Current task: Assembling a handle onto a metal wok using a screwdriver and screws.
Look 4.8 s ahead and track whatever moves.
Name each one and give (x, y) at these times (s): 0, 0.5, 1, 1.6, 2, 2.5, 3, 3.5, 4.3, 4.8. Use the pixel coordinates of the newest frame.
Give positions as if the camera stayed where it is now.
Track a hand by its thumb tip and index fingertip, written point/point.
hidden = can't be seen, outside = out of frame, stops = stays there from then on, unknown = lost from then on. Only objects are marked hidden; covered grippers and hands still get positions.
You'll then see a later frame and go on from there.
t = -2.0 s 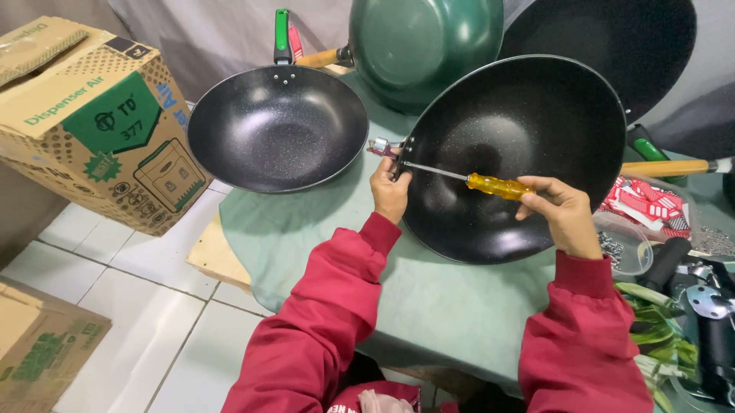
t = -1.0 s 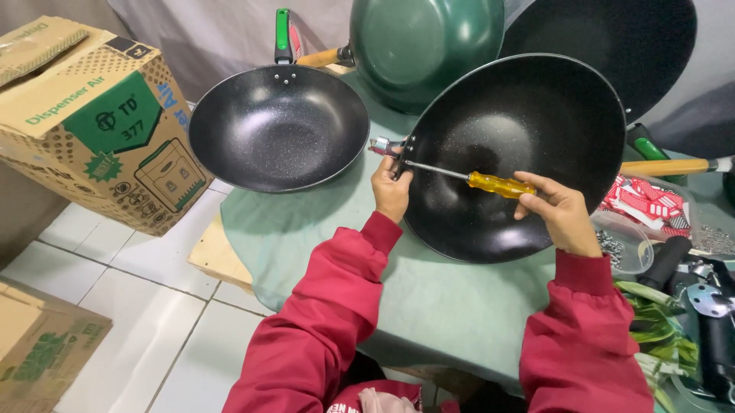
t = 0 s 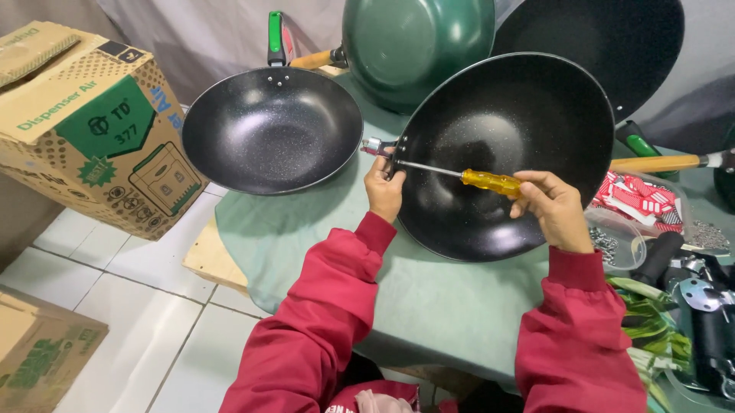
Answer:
right hand: (522, 186)/(517, 172) (517, 193)/(515, 173) (516, 196)/(512, 176) (522, 190)/(514, 173) (520, 190)/(512, 176) (517, 198)/(512, 175) (523, 188)/(510, 176) (513, 201)/(510, 174) (515, 203)/(510, 175) (519, 195)/(507, 175)

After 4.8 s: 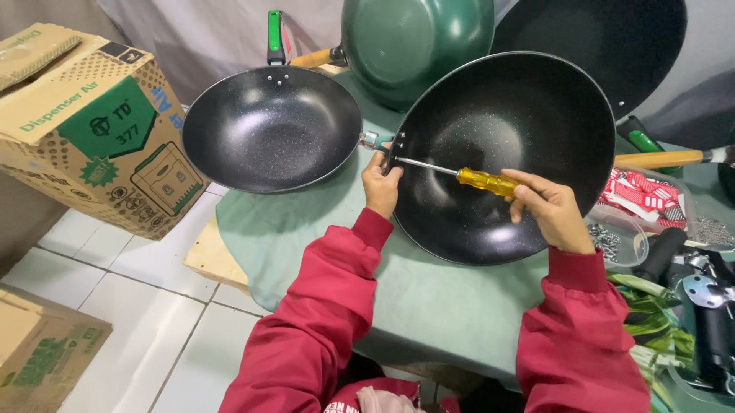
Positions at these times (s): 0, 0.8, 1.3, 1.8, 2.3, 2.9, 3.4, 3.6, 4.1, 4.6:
right hand: (518, 190)/(507, 171) (508, 193)/(503, 169) (520, 182)/(502, 171) (505, 200)/(504, 165) (517, 185)/(507, 169) (518, 195)/(512, 166) (527, 181)/(512, 165) (519, 193)/(512, 165) (516, 188)/(507, 170) (513, 197)/(507, 168)

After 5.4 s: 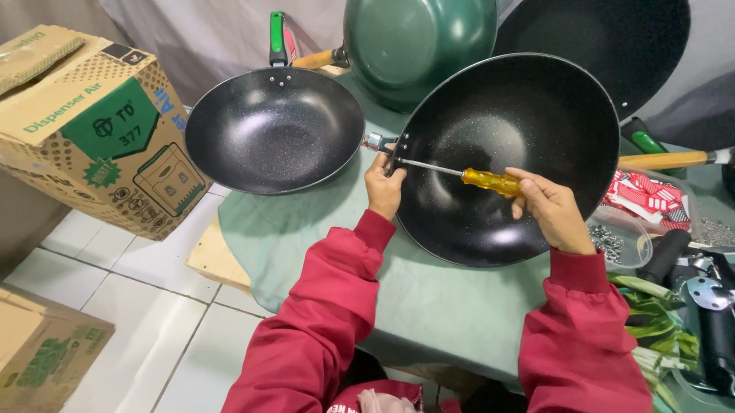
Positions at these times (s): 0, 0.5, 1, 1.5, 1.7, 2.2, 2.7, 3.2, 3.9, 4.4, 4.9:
right hand: (524, 184)/(511, 168) (523, 189)/(515, 168) (525, 182)/(510, 168) (520, 195)/(513, 170) (521, 190)/(512, 171) (508, 200)/(505, 170) (523, 181)/(507, 171) (516, 190)/(508, 168) (518, 184)/(504, 173) (523, 179)/(506, 171) (514, 181)/(497, 175)

